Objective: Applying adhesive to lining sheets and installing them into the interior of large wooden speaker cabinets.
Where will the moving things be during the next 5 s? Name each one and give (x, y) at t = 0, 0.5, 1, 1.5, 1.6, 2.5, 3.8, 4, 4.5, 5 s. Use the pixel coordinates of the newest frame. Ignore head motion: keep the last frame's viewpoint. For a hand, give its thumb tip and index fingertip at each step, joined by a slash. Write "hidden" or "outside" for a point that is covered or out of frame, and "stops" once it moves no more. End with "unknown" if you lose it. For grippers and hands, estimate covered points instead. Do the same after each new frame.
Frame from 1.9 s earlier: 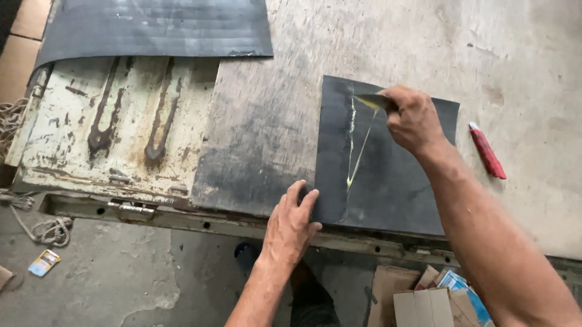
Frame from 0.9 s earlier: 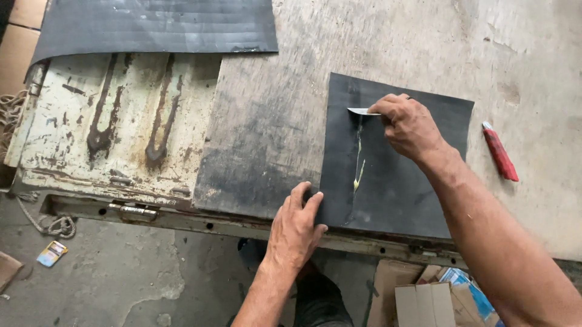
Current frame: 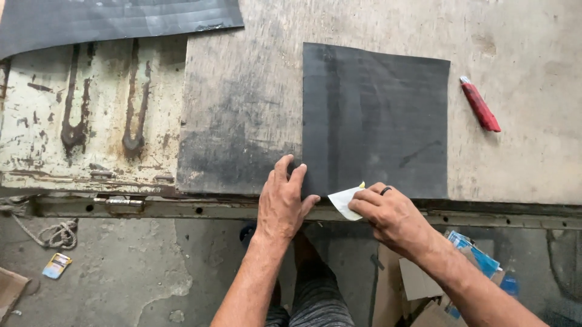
flat glue scraper: (347, 202) (385, 62) (369, 50) (365, 93) (367, 110) (394, 181) (388, 113) (391, 147) (397, 192) (393, 189)
left hand: (314, 200)/(301, 168) (315, 199)/(302, 167) (316, 199)/(303, 168) (315, 199)/(302, 168) (315, 200)/(302, 168) (315, 201)/(302, 169) (314, 198)/(301, 168) (314, 200)/(302, 169) (314, 203)/(302, 164) (361, 201)/(363, 180)
right hand: (368, 211)/(351, 210) (403, 64)/(386, 63) (391, 50)/(376, 53) (389, 93)/(370, 97) (383, 110)/(375, 114) (415, 183)/(400, 181) (416, 119)/(393, 116) (409, 152)/(393, 153) (418, 198)/(401, 195) (420, 193)/(398, 196)

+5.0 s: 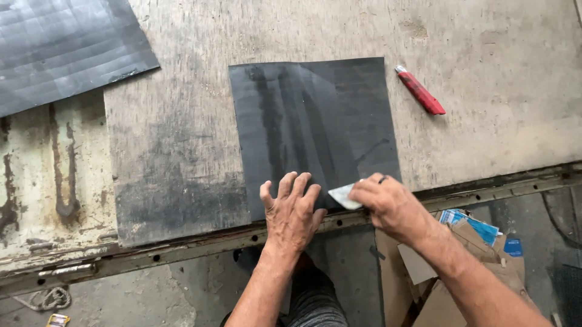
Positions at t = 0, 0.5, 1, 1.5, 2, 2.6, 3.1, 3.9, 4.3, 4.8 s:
flat glue scraper: (346, 195) (375, 120) (338, 58) (349, 75) (363, 63) (345, 97) (362, 165) (394, 143) (365, 59) (360, 80)
left hand: (320, 212)/(315, 192) (319, 215)/(318, 178) stops
right hand: (372, 195)/(352, 201) (387, 124)/(367, 120) (358, 54)/(343, 60) (382, 80)/(354, 72) (378, 65)/(381, 73) (378, 94)/(350, 97) (383, 165)/(371, 170) (405, 140)/(386, 143) (379, 59)/(369, 62) (391, 78)/(366, 82)

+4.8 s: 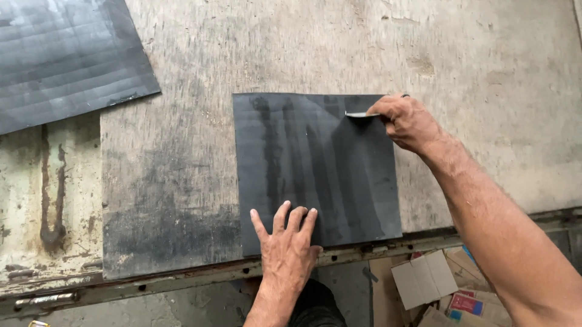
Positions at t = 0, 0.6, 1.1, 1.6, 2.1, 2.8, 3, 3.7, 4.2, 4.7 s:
flat glue scraper: (363, 115) (396, 137) (365, 159) (382, 225) (414, 165) (382, 95) (383, 110) (384, 108) (388, 133) (387, 172)
right hand: (394, 117)/(368, 118) (404, 149)/(399, 150) (387, 160)/(372, 162) (409, 229)/(386, 231) (420, 169)/(400, 161) (405, 90)/(391, 99) (404, 108)/(389, 111) (416, 109)/(390, 112) (414, 128)/(395, 136) (402, 174)/(397, 177)

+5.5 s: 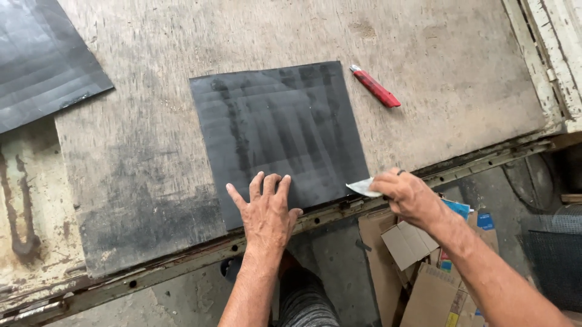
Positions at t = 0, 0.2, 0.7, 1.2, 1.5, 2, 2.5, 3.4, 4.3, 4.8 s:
flat glue scraper: (365, 187) (373, 206) (348, 67) (337, 67) (346, 65) (322, 71) (272, 76) (192, 80) (210, 96) (232, 155)
left hand: (294, 214)/(286, 181) (296, 214)/(287, 180) (300, 216)/(288, 179) (299, 217)/(286, 178) (301, 215)/(290, 179) (300, 213)/(299, 183) (301, 210)/(304, 186) (301, 207)/(306, 188) (300, 205)/(297, 183) (308, 208)/(295, 183)
right hand: (385, 187)/(368, 190) (398, 209)/(379, 207) (359, 70)/(367, 72) (344, 65)/(351, 79) (346, 63)/(358, 76) (330, 79)/(333, 76) (279, 78)/(287, 81) (204, 84)/(206, 85) (233, 89)/(213, 97) (252, 147)/(238, 157)

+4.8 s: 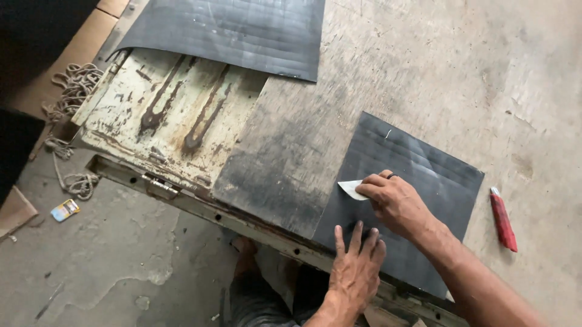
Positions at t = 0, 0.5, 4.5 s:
flat glue scraper: (355, 189) (420, 228) hidden
left hand: (376, 274)/(379, 245) (364, 267)/(372, 250) unknown
right hand: (374, 195)/(359, 194) (430, 236)/(424, 237) outside

